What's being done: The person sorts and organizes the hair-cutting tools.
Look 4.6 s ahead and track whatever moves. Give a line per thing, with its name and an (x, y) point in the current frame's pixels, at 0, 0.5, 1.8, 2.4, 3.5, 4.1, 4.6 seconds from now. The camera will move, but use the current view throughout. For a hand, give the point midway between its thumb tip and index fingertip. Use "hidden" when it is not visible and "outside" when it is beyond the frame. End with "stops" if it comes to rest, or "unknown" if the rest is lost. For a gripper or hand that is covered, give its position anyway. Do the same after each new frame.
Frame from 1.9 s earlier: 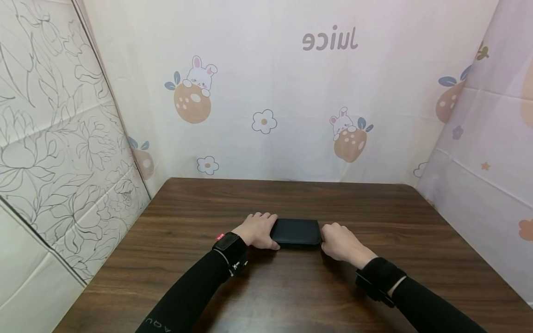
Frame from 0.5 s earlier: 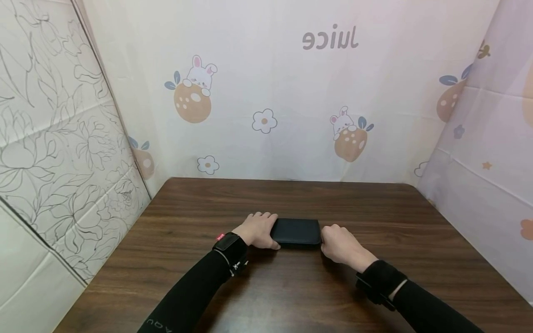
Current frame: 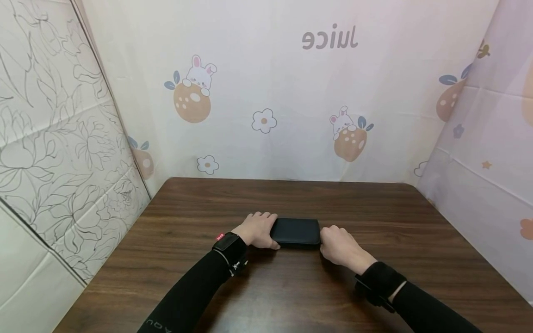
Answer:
right hand: (336, 248) (336, 249) (336, 249) (334, 250) (323, 252) stops

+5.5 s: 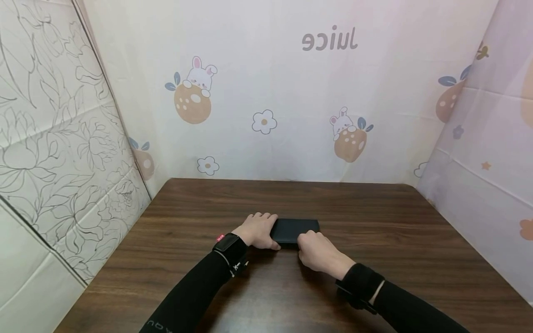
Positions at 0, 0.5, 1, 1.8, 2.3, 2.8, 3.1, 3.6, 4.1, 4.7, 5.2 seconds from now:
right hand: (312, 257) (311, 256) (306, 255) (300, 256) (301, 257) (303, 258) (303, 258) (302, 258) (303, 257) stops

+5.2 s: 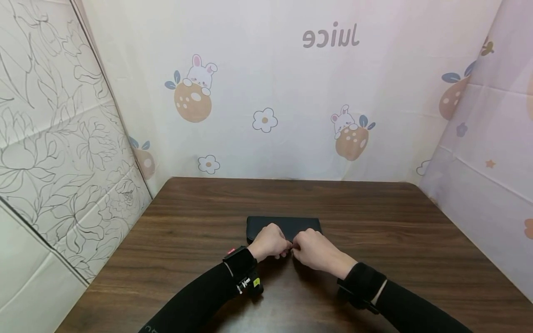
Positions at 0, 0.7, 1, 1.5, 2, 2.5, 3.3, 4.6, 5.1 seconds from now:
right hand: (302, 254) (300, 233) stops

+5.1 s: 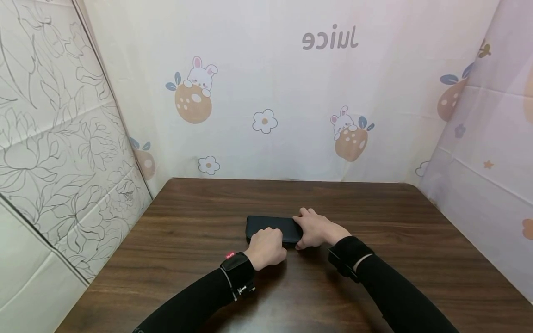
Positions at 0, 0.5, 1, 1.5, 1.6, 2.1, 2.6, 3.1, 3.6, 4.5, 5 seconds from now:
left hand: (288, 253) (288, 252) (283, 252) (282, 252) (282, 252) (282, 253) (281, 253) (277, 253) (274, 251) (265, 250) (259, 248)

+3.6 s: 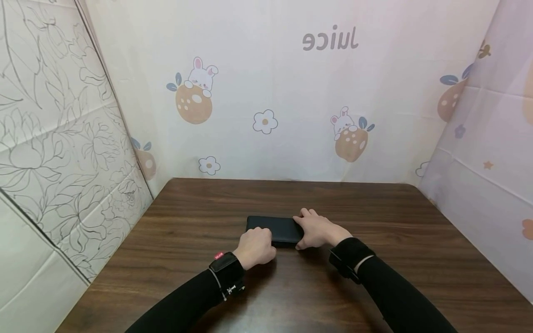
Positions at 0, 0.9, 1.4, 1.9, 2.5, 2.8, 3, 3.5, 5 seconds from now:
left hand: (275, 250) (266, 249) (260, 247) (259, 247) (255, 247) (254, 247) (253, 247) (253, 247) (247, 240)

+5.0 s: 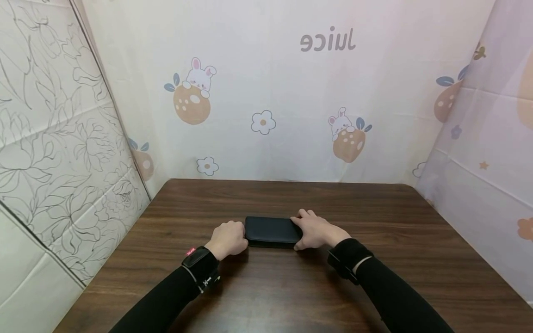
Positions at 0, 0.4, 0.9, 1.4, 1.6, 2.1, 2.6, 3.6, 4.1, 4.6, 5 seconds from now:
left hand: (245, 241) (245, 241) (245, 239) (244, 237) (244, 236) (243, 234) (242, 235) (243, 233) (242, 231) stops

